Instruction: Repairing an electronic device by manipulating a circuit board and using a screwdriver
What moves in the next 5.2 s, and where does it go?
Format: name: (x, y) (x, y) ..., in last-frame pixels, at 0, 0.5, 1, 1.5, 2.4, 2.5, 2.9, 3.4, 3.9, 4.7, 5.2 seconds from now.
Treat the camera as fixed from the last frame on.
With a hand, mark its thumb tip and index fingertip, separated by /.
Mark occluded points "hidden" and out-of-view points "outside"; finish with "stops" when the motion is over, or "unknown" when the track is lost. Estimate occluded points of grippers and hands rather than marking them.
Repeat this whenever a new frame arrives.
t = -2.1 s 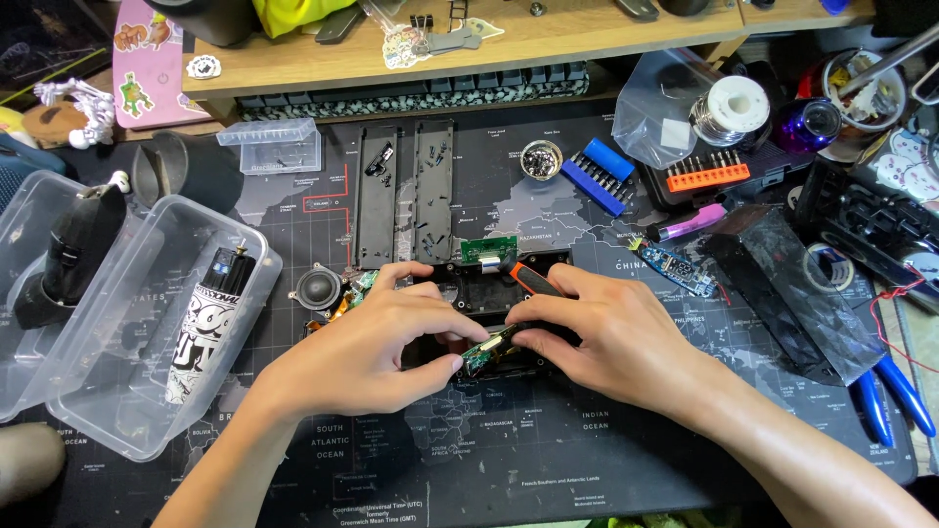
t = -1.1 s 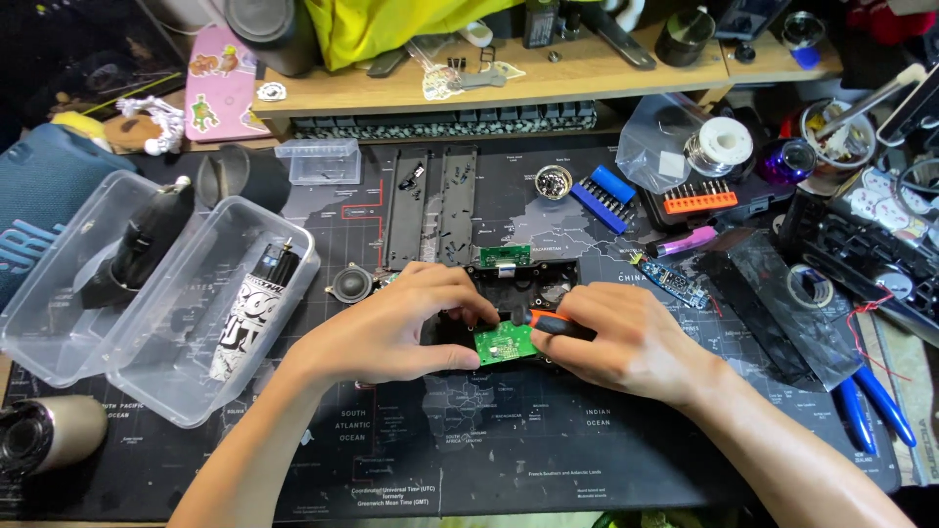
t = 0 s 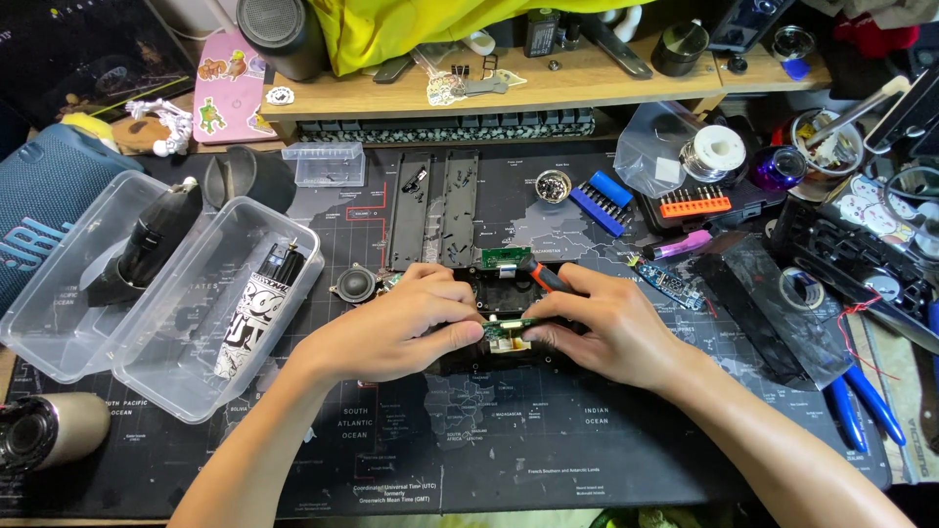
main green circuit board: (505, 329) (500, 327) (502, 325) (502, 315) (509, 311) (510, 311) (511, 303) (512, 311) (502, 309) (494, 314) (489, 316)
orange and black screwdriver: (546, 279) (547, 281) (546, 282) (554, 273) (651, 185) (643, 191) (608, 212) (574, 245) (618, 210) (585, 267) (576, 350)
left hand: (485, 335)/(460, 351) (476, 330)/(442, 355) (473, 328)/(443, 353) (469, 317)/(448, 341) (472, 319)/(463, 333) (470, 318)/(460, 332) (471, 313)/(461, 324) (472, 316)/(477, 324) (470, 310)/(474, 319) (464, 322)/(453, 323) (458, 318)/(437, 325)
right hand: (535, 324)/(535, 320) (525, 323)/(522, 313) (526, 322)/(523, 313) (531, 306)/(526, 302) (623, 211)/(609, 192) (612, 219)/(599, 202) (586, 231)/(566, 225) (548, 298)/(538, 287) (593, 261)/(559, 225) (572, 325)/(555, 311) (592, 385)/(544, 355)

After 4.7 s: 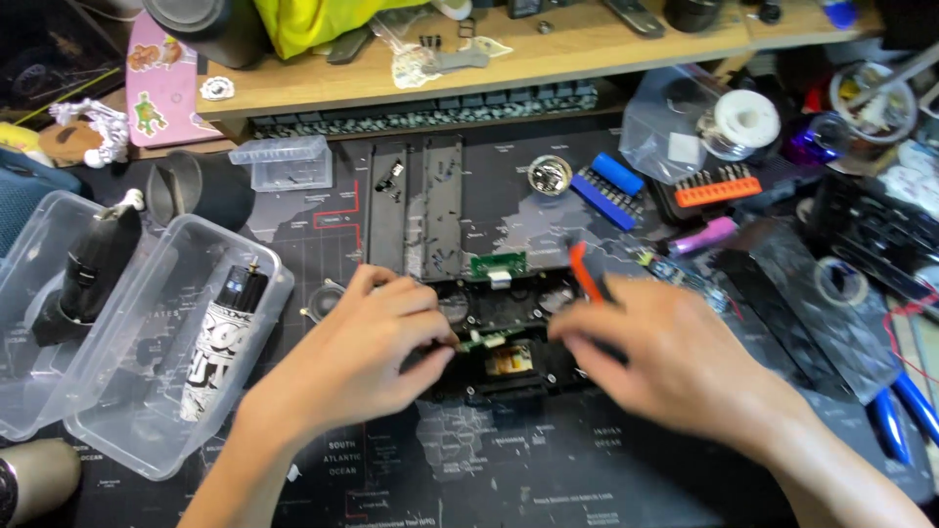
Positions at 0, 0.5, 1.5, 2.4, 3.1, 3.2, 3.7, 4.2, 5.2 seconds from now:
main green circuit board: (486, 340) (482, 344) (489, 334) (511, 340) (510, 343) (511, 344) (514, 347) (511, 348) (505, 359)
orange and black screwdriver: (590, 279) (581, 367) (578, 318) (595, 274) (593, 272) (591, 273) (590, 276) (588, 280) (569, 294)
left hand: (452, 352)/(439, 354) (445, 344)/(422, 354) (454, 345)/(446, 349) (480, 364)/(466, 372) (476, 366)/(468, 373) (478, 366)/(471, 374) (476, 369)/(476, 376) (479, 357)/(473, 362) (444, 351)/(458, 316)
right hand: (576, 347)/(556, 332) (601, 407)/(546, 376) (563, 364)/(540, 335) (558, 340)/(546, 335) (559, 342)/(546, 342) (554, 343)/(546, 341) (548, 342)/(547, 345) (547, 353)/(547, 348) (553, 351)/(538, 351)

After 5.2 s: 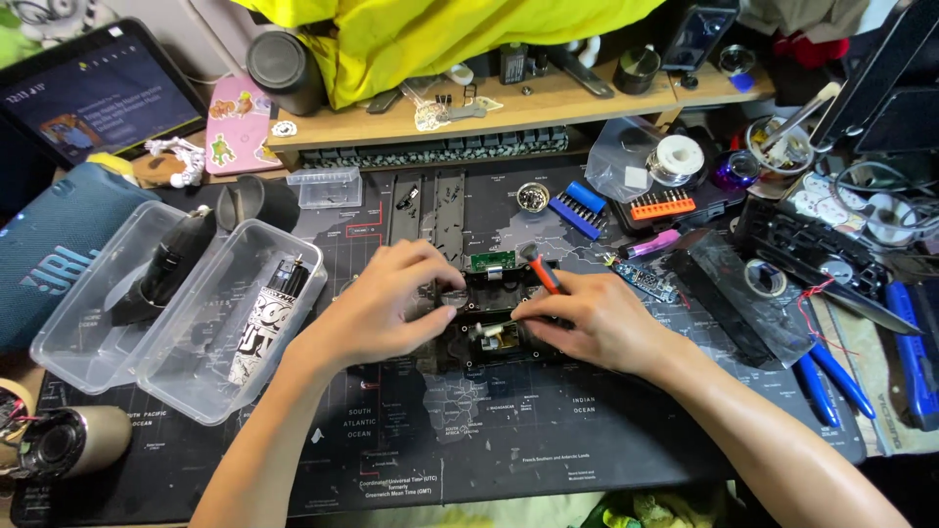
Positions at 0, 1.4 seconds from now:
orange and black screwdriver: (544, 276) (552, 248)
small green board with ribbon cable: (491, 261) (503, 298)
right hand: (534, 321)/(521, 320) (523, 311)/(524, 283)

